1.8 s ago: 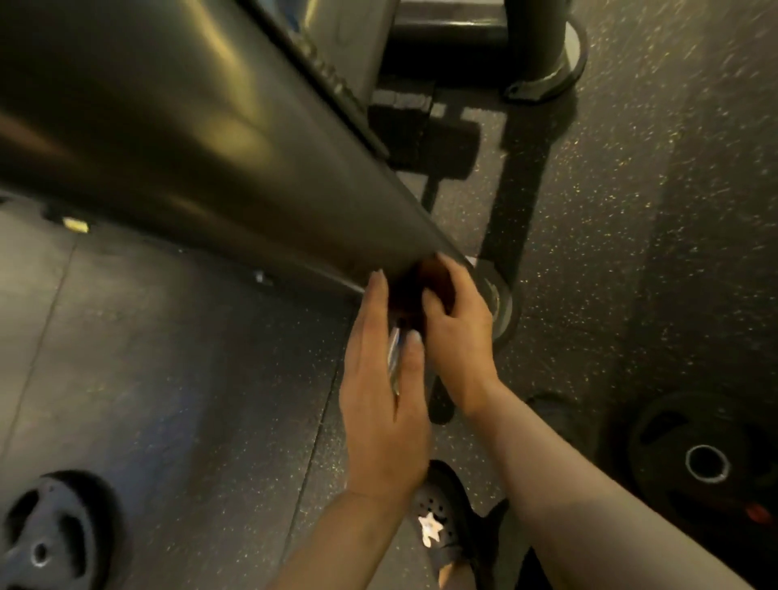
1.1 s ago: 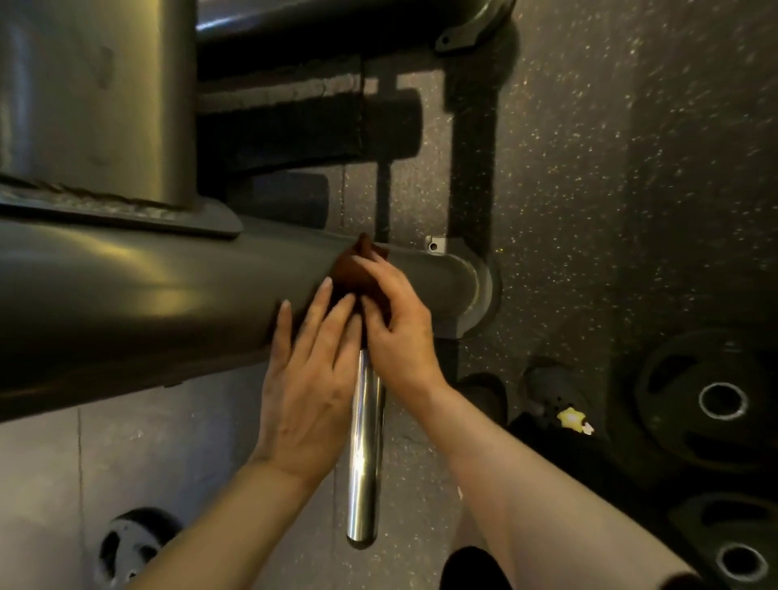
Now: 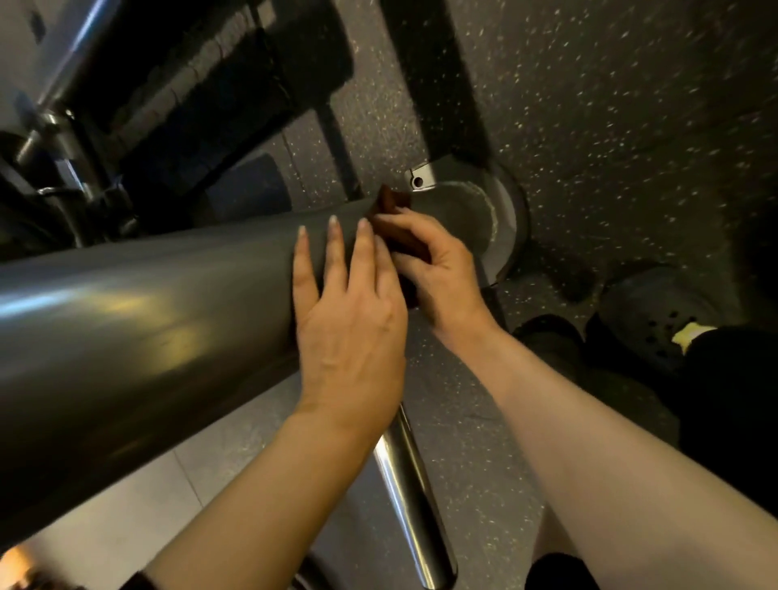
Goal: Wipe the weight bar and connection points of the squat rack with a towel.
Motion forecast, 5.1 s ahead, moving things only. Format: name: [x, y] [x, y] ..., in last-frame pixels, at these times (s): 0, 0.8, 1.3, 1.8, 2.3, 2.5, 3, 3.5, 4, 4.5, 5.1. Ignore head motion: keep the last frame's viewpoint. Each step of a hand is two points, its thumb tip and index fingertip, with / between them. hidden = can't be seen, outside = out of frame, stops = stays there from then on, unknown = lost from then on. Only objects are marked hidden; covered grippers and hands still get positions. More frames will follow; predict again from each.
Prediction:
small brown towel: [391, 225] [411, 187] [383, 191] [428, 289] [94, 335] [41, 372] outside hidden hidden hidden hidden
left hand: [378, 309]/[364, 229] [412, 225]/[362, 177] [409, 225]/[377, 185] [396, 382]/[389, 316] [34, 537]/outside outside outside unknown
right hand: [391, 254]/[378, 219] [413, 174]/[407, 168] [385, 181]/[384, 177] [420, 295]/[441, 268] [172, 425]/[97, 311] [91, 457]/outside outside unknown

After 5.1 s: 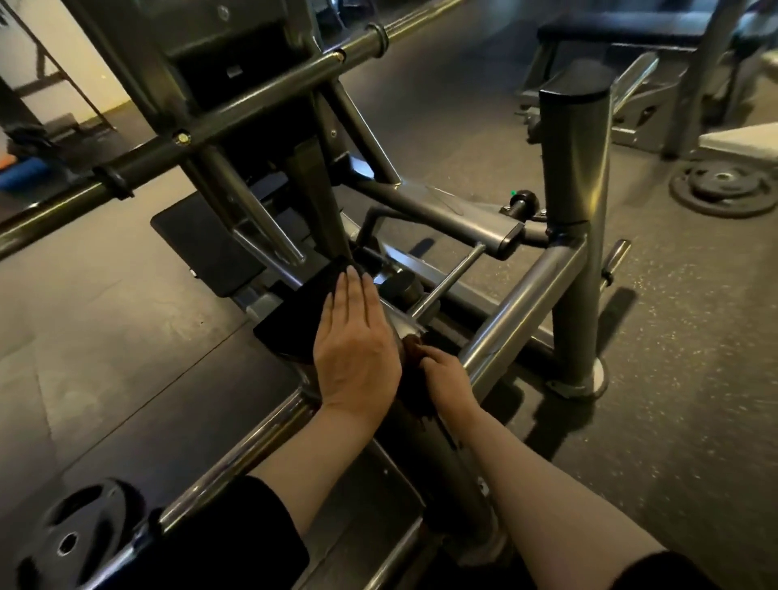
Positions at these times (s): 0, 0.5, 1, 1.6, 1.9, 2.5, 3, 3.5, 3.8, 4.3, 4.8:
small brown towel: [412, 355] [438, 357] [477, 338] [472, 344] [474, 338] [535, 280] [549, 260] [513, 306] [458, 377] [479, 461] [501, 373]
left hand: [382, 326]/[360, 279] [424, 383]/[415, 346] [425, 399]/[417, 347] [432, 393]/[421, 352] [485, 393]/[463, 351] [546, 314]/[508, 287] [550, 319]/[510, 288] [514, 403]/[465, 399] [478, 423]/[429, 445] [481, 453]/[464, 488] [513, 350]/[491, 379]
right hand: [418, 359]/[408, 345] [447, 381]/[425, 349] [498, 356]/[467, 329] [493, 360]/[460, 331] [489, 366]/[461, 332] [555, 286]/[519, 263] [574, 279]/[540, 249] [545, 319]/[501, 299] [500, 380]/[453, 377] [468, 362]/[441, 352] [487, 349]/[457, 342]

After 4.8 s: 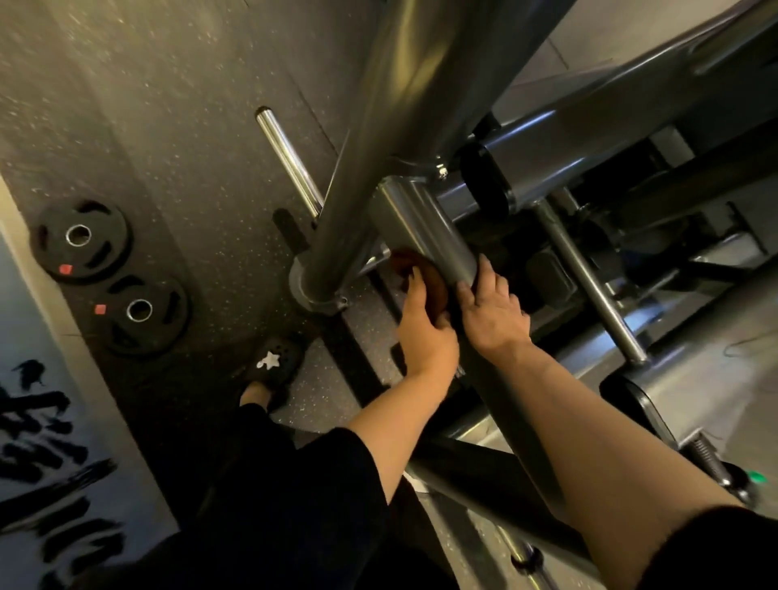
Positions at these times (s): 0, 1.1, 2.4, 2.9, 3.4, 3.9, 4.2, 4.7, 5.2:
small brown towel: [419, 280] [445, 333] [505, 443] [573, 527] [697, 555] outside outside outside outside
left hand: [446, 311]/[416, 265] [457, 327]/[464, 318] [484, 389]/[530, 344] [495, 425]/[568, 423] [579, 480]/[657, 486] outside outside outside outside
right hand: [459, 280]/[483, 252] [440, 368]/[449, 307] [498, 487]/[535, 458] [567, 557]/[596, 567] [670, 583]/outside outside outside outside outside

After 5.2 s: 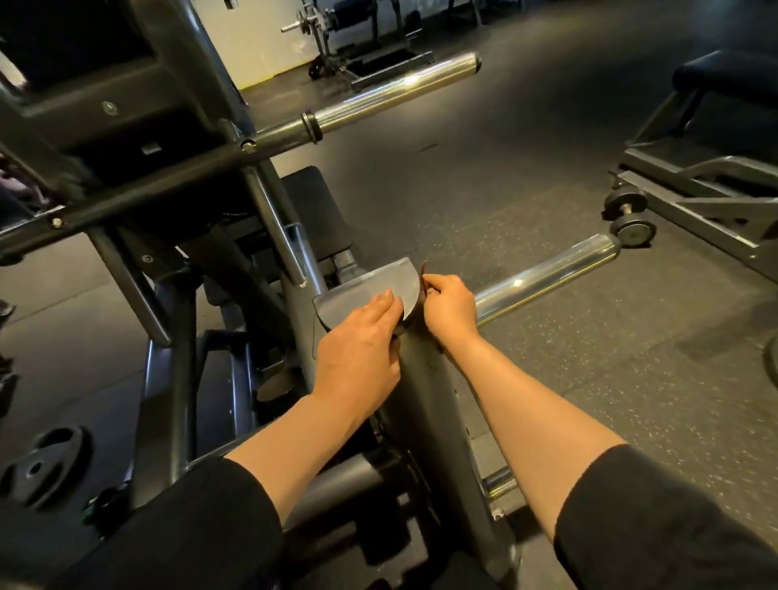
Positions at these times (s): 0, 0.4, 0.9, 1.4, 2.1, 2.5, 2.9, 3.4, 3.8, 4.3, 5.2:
small brown towel: [424, 280] [408, 335] [323, 348] [338, 371] [354, 388] [371, 419] [384, 438] [397, 424] [401, 437] [429, 472] [438, 425]
left hand: [399, 346]/[399, 301] [395, 358]/[394, 326] [326, 353]/[307, 333] [356, 381]/[339, 352] [364, 399]/[339, 370] [388, 428]/[375, 413] [384, 440]/[388, 415] [363, 459]/[361, 423] [370, 482]/[369, 449] [374, 489]/[369, 460] [406, 453]/[420, 415]
right hand: [432, 290]/[416, 282] [408, 361]/[401, 341] [376, 351]/[363, 306] [366, 351]/[357, 301] [372, 356]/[361, 301] [385, 378]/[375, 318] [382, 442]/[400, 411] [394, 437]/[389, 426] [399, 453]/[393, 439] [429, 485]/[422, 470] [422, 454]/[428, 418]

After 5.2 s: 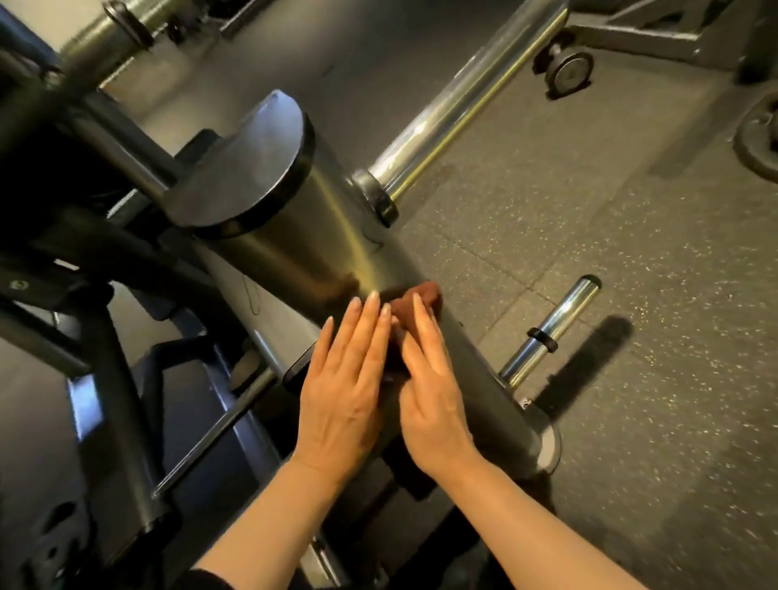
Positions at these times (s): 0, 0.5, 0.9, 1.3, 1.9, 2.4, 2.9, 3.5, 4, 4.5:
small brown towel: [411, 313] [441, 304] [379, 211] [397, 225] [474, 350] [472, 328] [496, 380] [507, 378] [500, 381] [475, 355]
left hand: [384, 363]/[380, 305] [404, 335]/[427, 298] [332, 255]/[311, 196] [320, 220]/[271, 158] [425, 355]/[428, 316] [436, 342]/[439, 305] [464, 386]/[478, 358] [464, 399]/[470, 374] [473, 399]/[484, 372] [439, 420]/[455, 370]
right hand: [404, 355]/[397, 309] [440, 350]/[434, 294] [359, 278]/[346, 209] [366, 256]/[361, 203] [474, 375]/[465, 338] [470, 337]/[460, 323] [496, 397]/[488, 366] [502, 397]/[495, 378] [495, 387]/[502, 366] [460, 392]/[463, 349]

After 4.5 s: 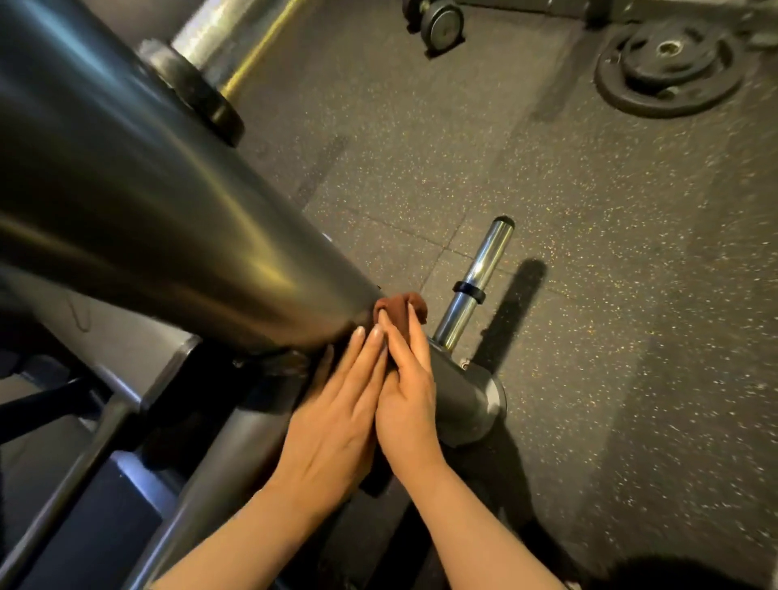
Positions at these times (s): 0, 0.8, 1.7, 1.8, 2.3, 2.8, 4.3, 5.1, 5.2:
small brown towel: [399, 314] [455, 406] [394, 381] [390, 369] [397, 429] [379, 409] [405, 415] [427, 437] [405, 431]
left hand: [371, 406]/[377, 337] [420, 437]/[433, 388] [384, 426]/[368, 401] [380, 421]/[360, 387] [385, 427]/[391, 432] [380, 417]/[369, 404] [413, 415]/[391, 403] [425, 434]/[418, 424] [413, 431]/[405, 424]
right hand: [391, 364]/[382, 309] [442, 431]/[447, 393] [395, 395]/[390, 367] [398, 391]/[386, 359] [417, 441]/[399, 425] [415, 414]/[409, 375] [435, 385]/[433, 366] [441, 404]/[439, 386] [442, 404]/[440, 384]

